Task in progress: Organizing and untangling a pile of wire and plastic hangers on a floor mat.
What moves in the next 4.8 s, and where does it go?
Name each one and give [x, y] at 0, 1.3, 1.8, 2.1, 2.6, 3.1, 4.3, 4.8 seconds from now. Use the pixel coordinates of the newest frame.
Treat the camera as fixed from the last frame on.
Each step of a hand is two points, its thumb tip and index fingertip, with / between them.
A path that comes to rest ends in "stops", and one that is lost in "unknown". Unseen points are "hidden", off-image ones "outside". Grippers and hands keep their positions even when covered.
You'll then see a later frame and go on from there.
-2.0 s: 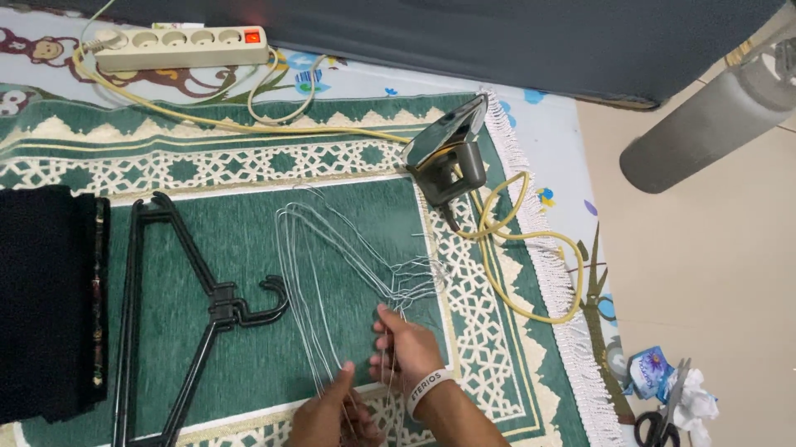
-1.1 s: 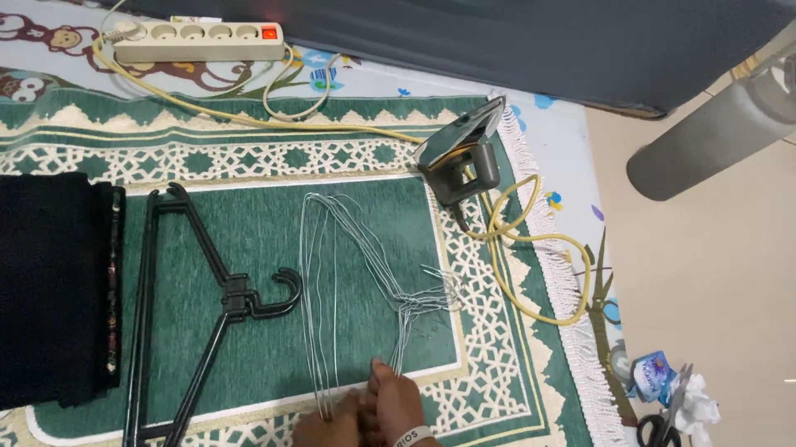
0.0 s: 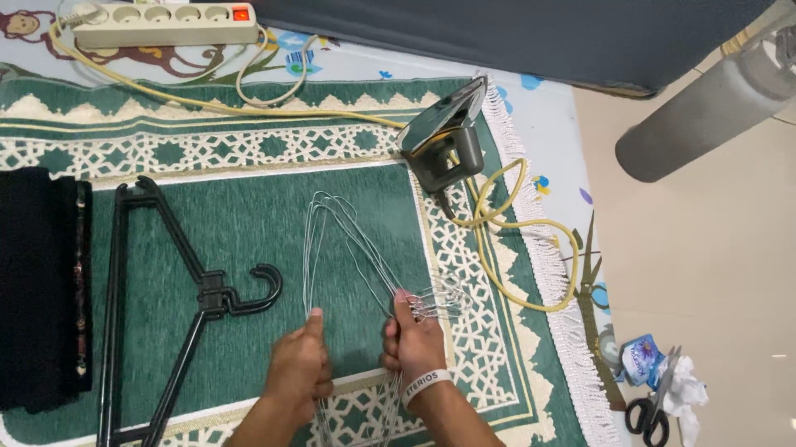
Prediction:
bunch of silver wire hangers: [367, 304] [364, 305] [368, 311] [368, 310] [360, 307] [366, 313] [326, 324] [338, 329]
left hand: [318, 311]/[321, 342] [313, 306]/[327, 347] [307, 315]/[323, 353] [303, 281]/[325, 306] [290, 283]/[309, 321] [310, 285]/[326, 324] [284, 245]/[316, 271] [326, 250]/[347, 278]
right hand: [399, 295]/[392, 312] [393, 298]/[390, 299] [401, 300]/[398, 307] [408, 302]/[408, 315] [395, 299]/[396, 289] [403, 306]/[408, 294] [366, 320]/[362, 314] [419, 296]/[419, 331]

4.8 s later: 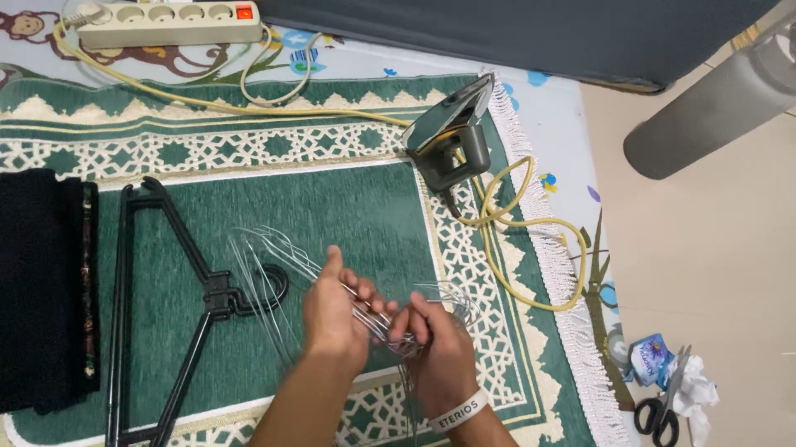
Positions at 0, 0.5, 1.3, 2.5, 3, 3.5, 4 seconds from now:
bunch of silver wire hangers: [342, 329] [342, 331] [347, 333] [341, 345] [341, 347] [346, 341] [334, 338]
left hand: [330, 250]/[351, 278] [418, 304]/[414, 255] [399, 316]/[403, 309] [392, 299]/[390, 299] [406, 308]/[396, 296] [418, 304]/[426, 273] [403, 316]/[374, 268]
right hand: [424, 296]/[424, 332] [404, 289]/[384, 301] [372, 326]/[375, 320] [368, 326]/[382, 337] [373, 329]/[387, 337] [388, 314]/[381, 317] [448, 267]/[419, 292]

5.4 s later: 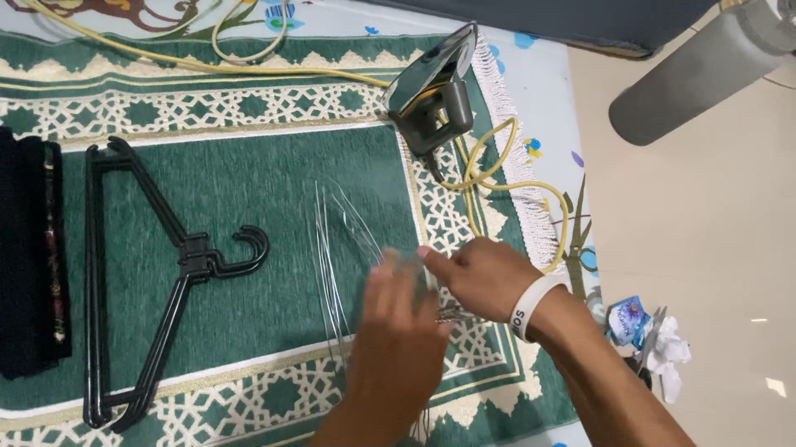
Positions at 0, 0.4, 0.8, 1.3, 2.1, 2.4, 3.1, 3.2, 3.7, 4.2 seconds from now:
bunch of silver wire hangers: [367, 304] [362, 280] [318, 292] [316, 301] [310, 303] [304, 296] [308, 308] [312, 314] [314, 316] [298, 317]
left hand: [449, 324]/[429, 294] [423, 315]/[436, 346] [376, 267]/[389, 316] [374, 299]/[380, 338] [367, 296]/[376, 334] [354, 302]/[350, 317] [384, 319]/[375, 354] [391, 326]/[383, 362] [393, 332]/[382, 365] [373, 331]/[367, 362]
right hand: [422, 253]/[466, 306] [419, 226]/[471, 281] [394, 238]/[439, 286] [380, 230]/[403, 301] [442, 225]/[405, 267] [392, 321]/[393, 255] [394, 325]/[398, 329] [384, 305]/[410, 337] [363, 250]/[397, 315] [372, 268]/[375, 304]

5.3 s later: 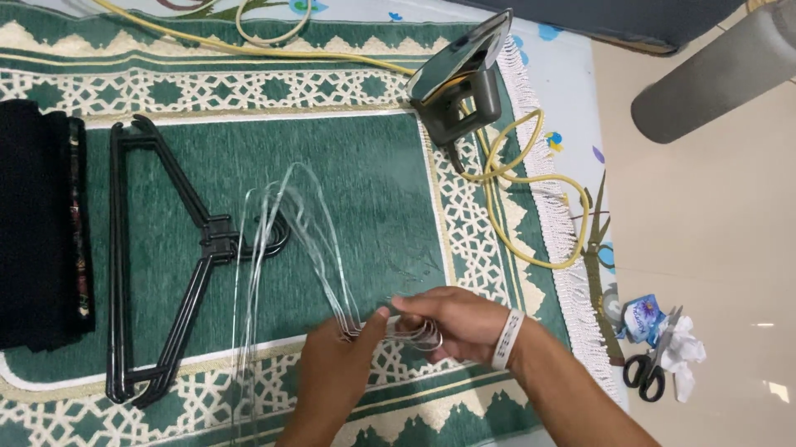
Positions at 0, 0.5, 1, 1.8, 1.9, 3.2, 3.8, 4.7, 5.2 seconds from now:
bunch of silver wire hangers: [311, 317] [311, 319] [313, 325] [302, 331] [302, 332] [296, 328] [296, 327] stops
left hand: [383, 314]/[369, 354] [385, 328]/[365, 354] [385, 337]/[373, 361] [350, 340]/[355, 369] [348, 341]/[353, 369] [348, 327]/[357, 364] [348, 325]/[351, 359] [345, 321]/[349, 362] [352, 309]/[352, 351]
right hand: [396, 293]/[405, 325] [391, 311]/[396, 327] [368, 289]/[382, 333] [367, 294]/[396, 360] [369, 293]/[394, 360] [426, 275]/[418, 310] [444, 281]/[426, 315] [443, 291]/[401, 298] [403, 325]/[388, 335]

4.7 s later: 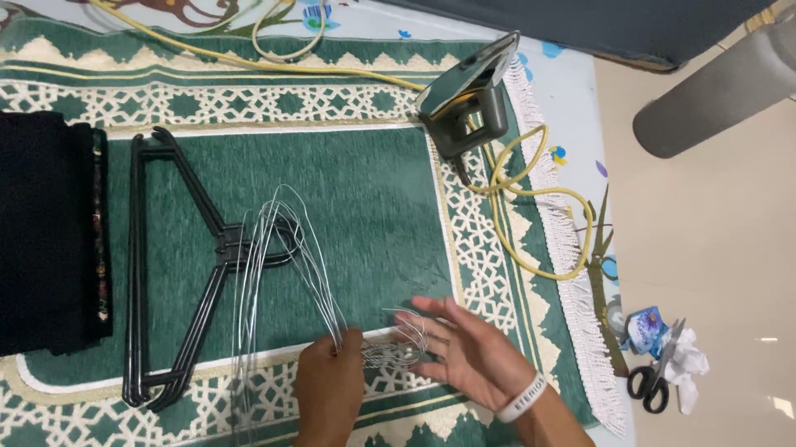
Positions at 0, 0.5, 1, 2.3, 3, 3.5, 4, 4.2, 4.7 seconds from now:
bunch of silver wire hangers: [305, 333] [305, 328] [310, 325] [269, 331] [269, 328] [273, 325] [268, 318] [269, 318] [274, 302]
left hand: [354, 328]/[357, 368] [361, 317]/[361, 358] [395, 359]/[386, 340] [386, 394]/[363, 403] [382, 370]/[369, 374] [398, 363]/[387, 356] [391, 368]/[383, 363] [391, 365]/[380, 363] [385, 337]/[375, 345]
right hand: [449, 299]/[408, 306] [411, 332]/[396, 342] [415, 331]/[401, 345] [381, 360]/[397, 365] [378, 327]/[400, 343] [388, 318]/[406, 337] [385, 321]/[407, 341] [390, 314]/[404, 334] [396, 294]/[403, 310]

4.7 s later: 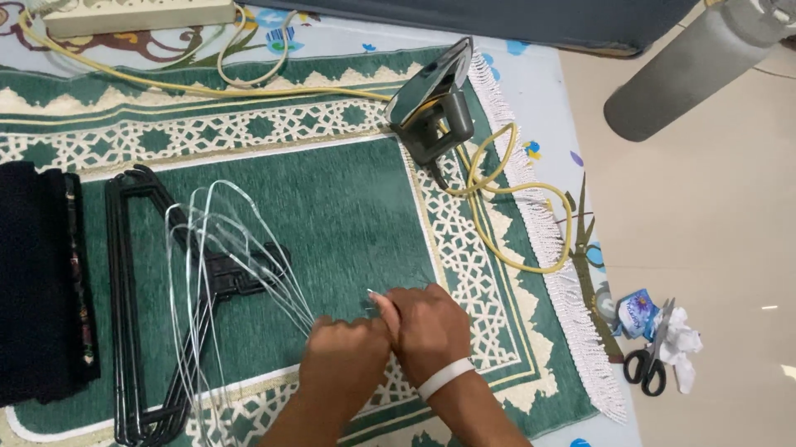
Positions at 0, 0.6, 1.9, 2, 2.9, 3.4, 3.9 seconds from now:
bunch of silver wire hangers: [264, 317] [313, 315] [391, 271] [366, 266] [214, 292] [229, 289] [229, 289]
left hand: [378, 341]/[369, 350] [408, 352]/[366, 301] [423, 315]/[401, 319] [403, 313]/[380, 311] [265, 347]/[221, 323] [270, 393]/[216, 326] [147, 370]/[61, 362]
right hand: [382, 297]/[391, 312] [405, 299]/[417, 316] [474, 235]/[493, 258] [456, 224]/[471, 245] [280, 262]/[308, 242] [294, 354]/[343, 259] [323, 387]/[361, 298]

